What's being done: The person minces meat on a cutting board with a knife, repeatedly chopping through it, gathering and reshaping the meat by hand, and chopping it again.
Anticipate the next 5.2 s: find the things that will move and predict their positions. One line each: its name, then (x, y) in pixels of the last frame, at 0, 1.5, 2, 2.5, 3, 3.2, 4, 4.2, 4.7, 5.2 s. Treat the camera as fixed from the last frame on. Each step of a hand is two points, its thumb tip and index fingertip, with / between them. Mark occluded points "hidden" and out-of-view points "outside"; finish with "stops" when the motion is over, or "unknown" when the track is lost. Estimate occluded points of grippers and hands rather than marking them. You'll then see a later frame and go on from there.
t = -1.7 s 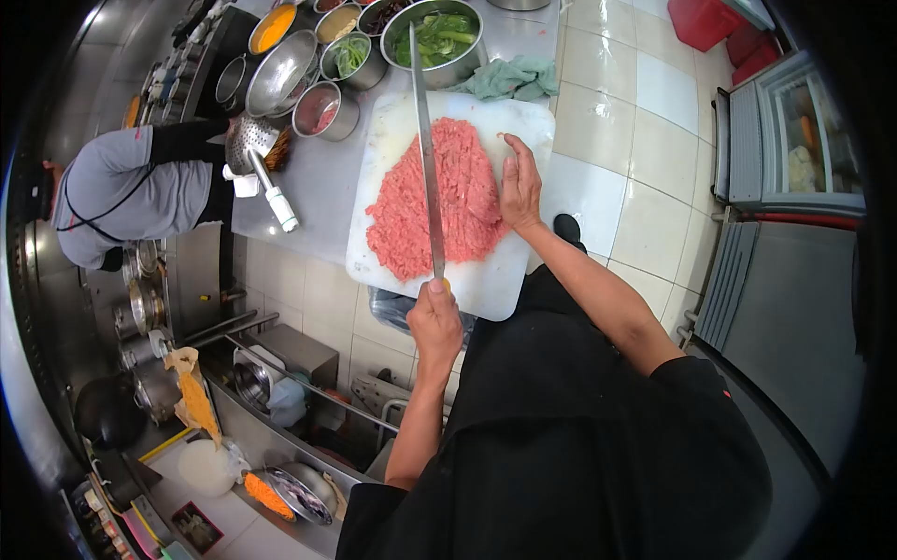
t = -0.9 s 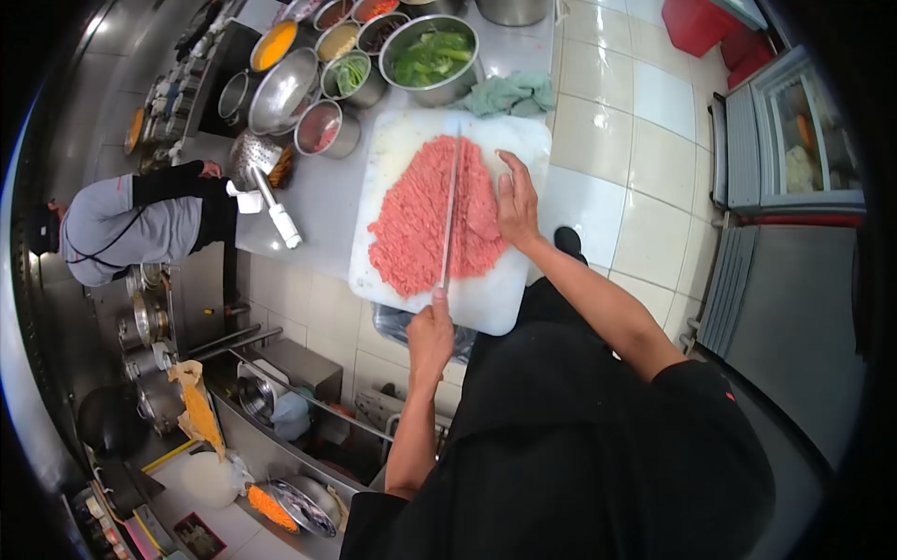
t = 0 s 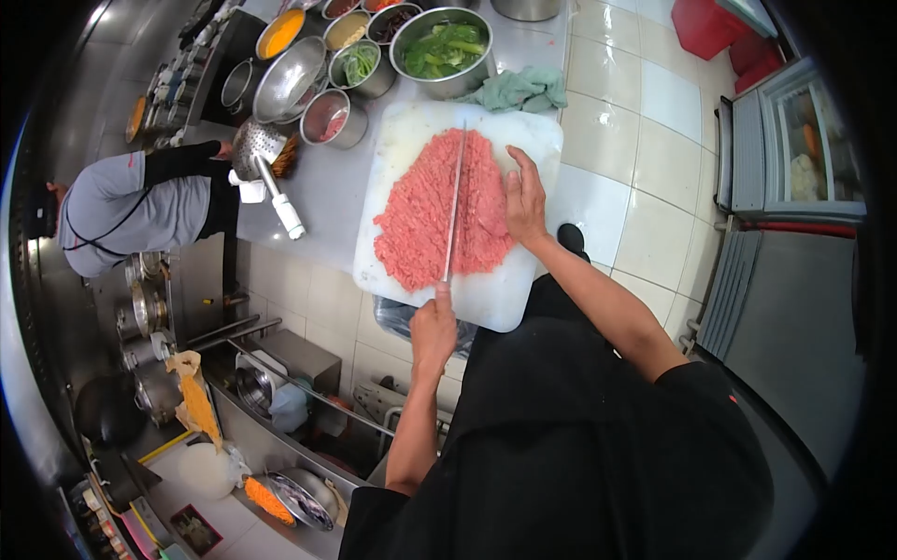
long knife with yellow handle: (453, 228) (479, 231) (482, 231) (484, 223) (499, 238) (493, 227) (503, 236) (507, 247) (465, 227) (441, 220)
left hand: (440, 287)/(444, 314) (465, 286)/(465, 309) (468, 295)/(473, 316) (470, 300)/(474, 325) (481, 298)/(475, 322) (480, 306)/(481, 329) (484, 315)/(484, 337) (486, 311)/(479, 333) (462, 306)/(467, 328) (438, 292)/(452, 317)
right hand: (511, 172)/(513, 150) (529, 167)/(532, 143) (534, 168)/(534, 146) (553, 178)/(549, 155) (542, 182)/(547, 155) (548, 180)/(549, 155) (567, 180)/(562, 157) (571, 175)/(563, 153) (527, 203)/(540, 172) (504, 186)/(516, 156)

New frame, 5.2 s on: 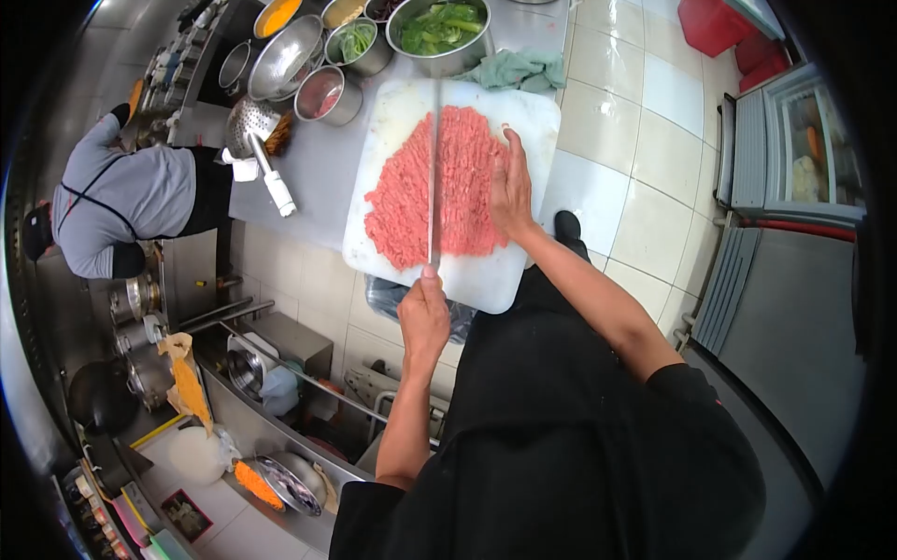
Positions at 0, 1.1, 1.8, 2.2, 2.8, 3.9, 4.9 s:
long knife with yellow handle: (433, 196) (442, 208) (445, 205) (401, 196) (402, 202) (437, 206) (456, 204)
left hand: (428, 269)/(442, 297) (431, 257)/(439, 282) (433, 262)/(441, 290) (403, 263)/(428, 294) (403, 268)/(427, 300) (427, 258)/(438, 286) (445, 259)/(449, 285)

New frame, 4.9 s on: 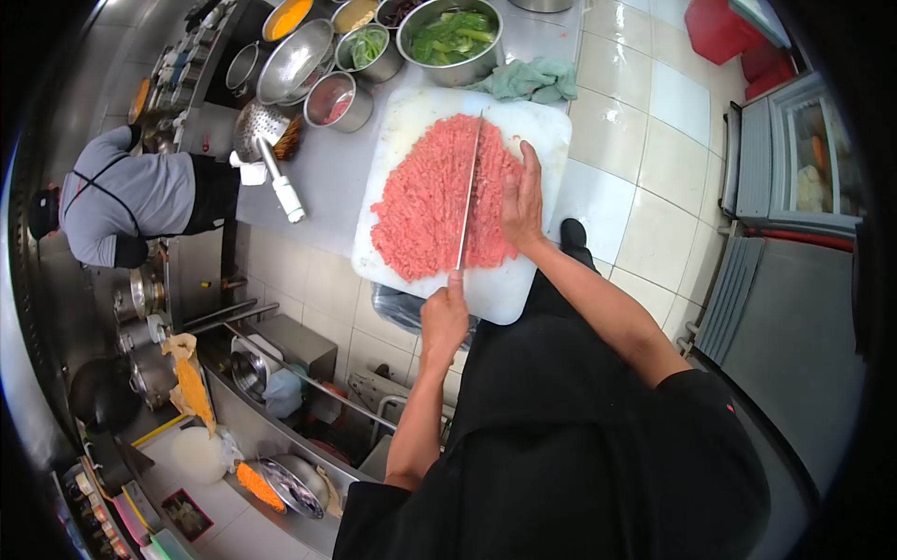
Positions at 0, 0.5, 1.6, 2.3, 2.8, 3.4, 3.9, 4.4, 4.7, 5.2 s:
long knife with yellow handle: (465, 214) (457, 197) (481, 211) (459, 210) (461, 214) (446, 218) (403, 204) (426, 229) (433, 247) (409, 292)
left hand: (454, 269)/(457, 295) (452, 279)/(465, 301) (465, 267)/(466, 295) (450, 271)/(459, 303) (450, 271)/(452, 298) (440, 276)/(445, 303) (415, 284)/(445, 308) (430, 298)/(451, 323) (451, 306)/(471, 329) (447, 328)/(470, 348)
right hand: (510, 171)/(524, 139) (508, 176)/(528, 144) (518, 182)/(540, 144) (514, 183)/(536, 146) (508, 181)/(532, 143) (501, 183)/(524, 144) (495, 179)/(516, 141) (494, 179)/(509, 144) (496, 162)/(500, 120) (476, 151)/(458, 123)

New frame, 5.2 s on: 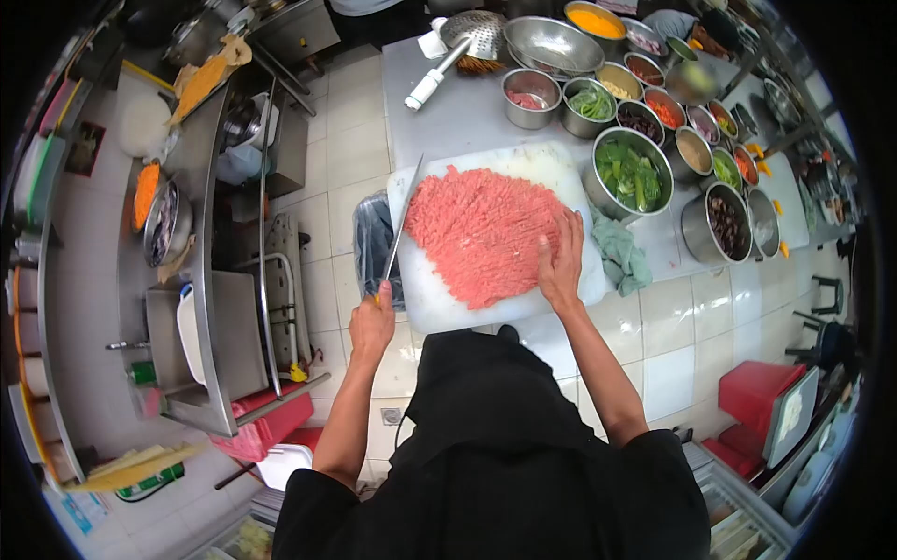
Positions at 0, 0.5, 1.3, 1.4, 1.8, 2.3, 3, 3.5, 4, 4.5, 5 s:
long knife with yellow handle: (398, 235) (418, 213) (397, 220) (403, 232) (412, 252) (423, 250) (444, 264) (434, 252) (440, 261) (455, 267) (452, 255)
left hand: (387, 282)/(378, 308) (388, 238)/(373, 266) (384, 277)/(397, 311) (398, 293)/(412, 325) (434, 314)/(447, 338) (437, 314)/(456, 342) (458, 315)/(465, 340) (449, 317)/(467, 345) (438, 320)/(454, 348) (461, 318)/(471, 344) (462, 322)/(478, 349)
right hand: (542, 238)/(559, 213) (533, 216)/(540, 200) (451, 209)/(443, 188) (457, 214)/(451, 192) (464, 208)/(455, 184) (553, 213)/(547, 198) (574, 210)/(571, 190) (581, 224)/(579, 200) stops

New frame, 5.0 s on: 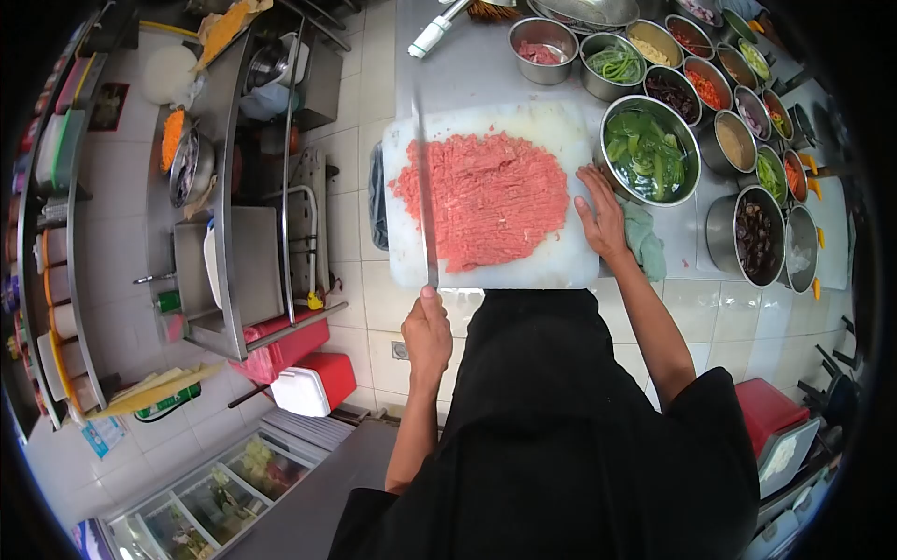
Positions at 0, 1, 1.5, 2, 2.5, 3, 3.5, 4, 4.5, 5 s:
long knife with yellow handle: (426, 217) (420, 215) (414, 204) (430, 217) (426, 201) (459, 227) (451, 224) (429, 202) (463, 225) (455, 218)
left hand: (424, 288)/(445, 314) (427, 274)/(436, 298) (414, 266)/(430, 298) (420, 266)/(432, 301) (431, 275)/(449, 295) (426, 270)/(442, 304) (440, 279)/(448, 307) (439, 291)/(457, 311) (450, 282)/(461, 313) (456, 276)/(463, 304)

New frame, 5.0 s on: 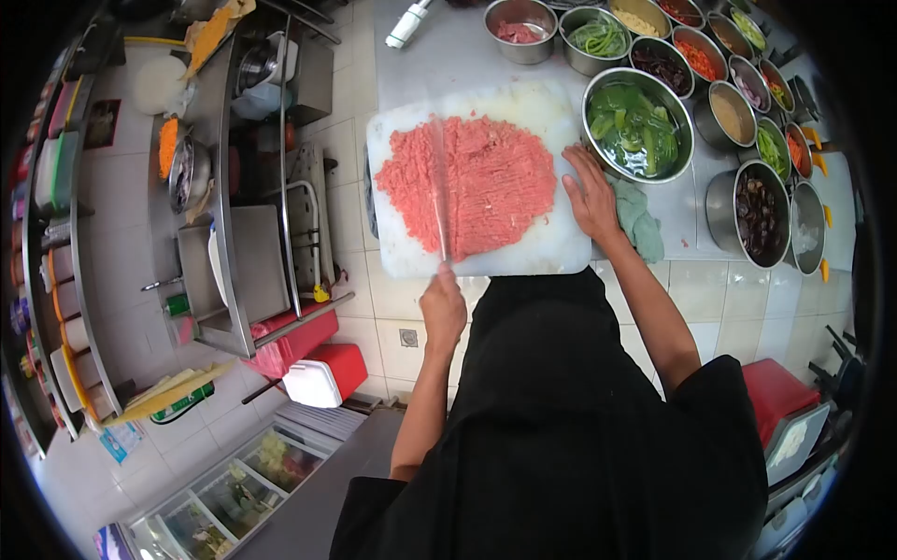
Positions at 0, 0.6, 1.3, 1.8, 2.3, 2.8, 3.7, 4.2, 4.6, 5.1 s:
long knife with yellow handle: (440, 207) (424, 199) (449, 213) (415, 196) (426, 208) (429, 211) (454, 206) (456, 194) (423, 184) (460, 206)
left hand: (443, 266)/(454, 293) (429, 266)/(448, 293) (441, 267)/(447, 299) (423, 273)/(443, 301) (418, 272)/(434, 305) (422, 264)/(433, 295) (445, 264)/(456, 290) (446, 265)/(462, 299) (437, 270)/(459, 294) (449, 265)/(458, 297)

